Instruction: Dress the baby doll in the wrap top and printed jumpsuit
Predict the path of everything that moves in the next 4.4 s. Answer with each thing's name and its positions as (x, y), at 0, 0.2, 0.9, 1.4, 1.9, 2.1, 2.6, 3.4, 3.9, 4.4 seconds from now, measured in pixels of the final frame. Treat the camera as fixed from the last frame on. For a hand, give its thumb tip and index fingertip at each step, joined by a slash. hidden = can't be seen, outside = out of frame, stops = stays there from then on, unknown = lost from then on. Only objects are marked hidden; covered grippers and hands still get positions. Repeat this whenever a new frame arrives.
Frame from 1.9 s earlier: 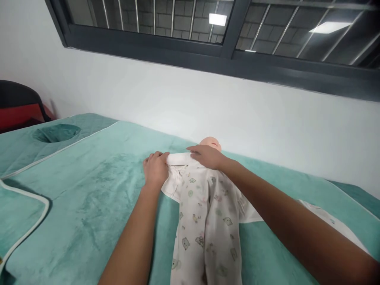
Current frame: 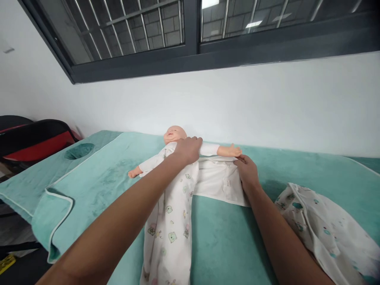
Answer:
baby doll: (171, 162) (179, 165) (179, 170) stops
white pants with green print: (169, 226) (169, 226) (150, 215) (145, 236) (149, 250) (155, 239) (156, 254) outside hidden hidden
white top with faint green print: (217, 180) (219, 190) stops
left hand: (195, 151)/(199, 147) (206, 161)/(208, 156) (176, 163)/(170, 158) (166, 171)/(161, 179) (155, 198)/(154, 192) (156, 192)/(155, 188) (155, 240)/(156, 215) outside/(151, 250) unknown
right hand: (236, 162)/(235, 156) (240, 160)/(240, 155) (192, 167)/(195, 160) (192, 177)/(199, 182) (190, 198)/(197, 200) (197, 189)/(199, 189) (187, 272)/(189, 214) outside/(185, 284) outside unknown

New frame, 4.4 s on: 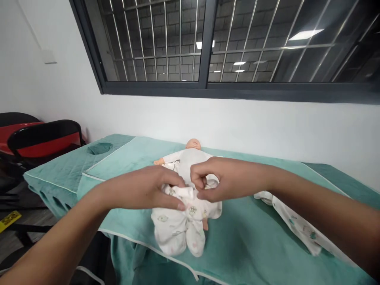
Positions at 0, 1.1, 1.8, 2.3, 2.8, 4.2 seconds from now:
baby doll: (190, 162) (193, 165) (194, 163) (163, 147) (151, 151) (155, 152)
white pants with green print: (183, 215) (169, 189) (164, 189) (164, 189) (164, 189) (197, 192)
white top with faint green print: (171, 165) (171, 165) (171, 165) (171, 165) (171, 165) (204, 158)
left hand: (184, 201)/(177, 192) (163, 180)/(162, 168) (189, 179)/(187, 175) (149, 156)/(152, 156) (135, 161)/(132, 157) (197, 153)/(195, 147)
right hand: (201, 199)/(207, 195) (190, 154)/(192, 151) (195, 147)/(191, 149) (171, 136)/(169, 139) (168, 141)/(168, 146) (199, 183)/(193, 162)

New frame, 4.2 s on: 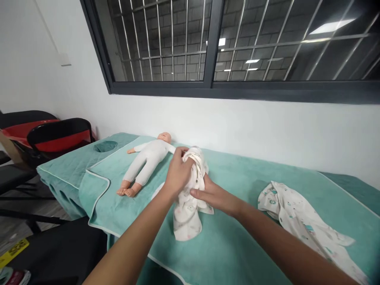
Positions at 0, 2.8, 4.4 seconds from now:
white pants with green print: (189, 202) (55, 251) (55, 251)
white wrap top with teal print: (288, 207) (249, 191) (190, 194)
left hand: (192, 158)/(191, 151) (135, 209)/(131, 201) (188, 189)/(195, 182)
right hand: (192, 191)/(190, 167) (247, 166)/(243, 164) (273, 224)/(275, 205)

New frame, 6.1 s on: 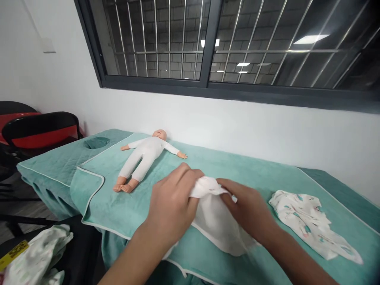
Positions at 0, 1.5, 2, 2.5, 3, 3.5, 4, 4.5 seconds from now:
white wrap top with teal print: (217, 218) (199, 191) (199, 190) (198, 188) (196, 187) (194, 185) stops
left hand: (189, 183)/(201, 180) (190, 171)/(189, 164) (191, 172)/(189, 164) (192, 171)/(189, 165) (177, 163)/(180, 160) (157, 165)/(160, 164) (174, 180)/(175, 176) (181, 197)/(184, 197)
right hand: (225, 191)/(214, 182) (204, 175)/(206, 167) (202, 174)/(205, 166) (201, 172)/(205, 164) (190, 174)/(190, 168) (180, 172)/(183, 165) (181, 172)/(184, 165) (181, 167)/(177, 164)

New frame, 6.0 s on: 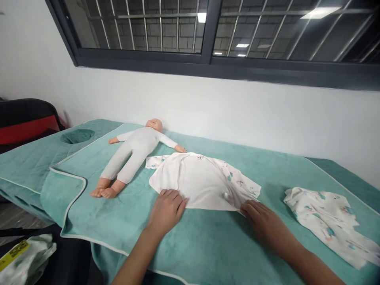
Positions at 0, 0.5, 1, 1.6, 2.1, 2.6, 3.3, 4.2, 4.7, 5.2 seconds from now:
right hand: (242, 212)/(240, 216) (232, 185)/(227, 177) (245, 181)/(245, 182) (247, 173)/(245, 169) (222, 178)/(221, 171) (239, 164)/(236, 159) (203, 162)/(203, 158) (183, 175)/(184, 165) (189, 169)/(194, 160) (181, 176)/(183, 165)

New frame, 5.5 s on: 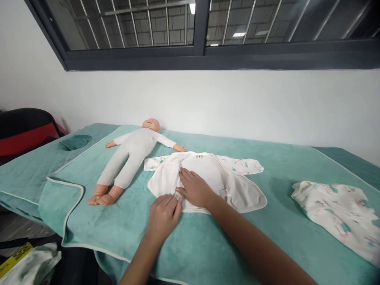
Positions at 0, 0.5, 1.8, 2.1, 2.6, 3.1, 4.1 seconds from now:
right hand: (177, 188)/(179, 173) (180, 196)/(177, 180) (239, 210)/(229, 203) (245, 208)/(238, 206) (216, 205)/(211, 190) (209, 171)/(214, 163) (206, 192)/(209, 177)

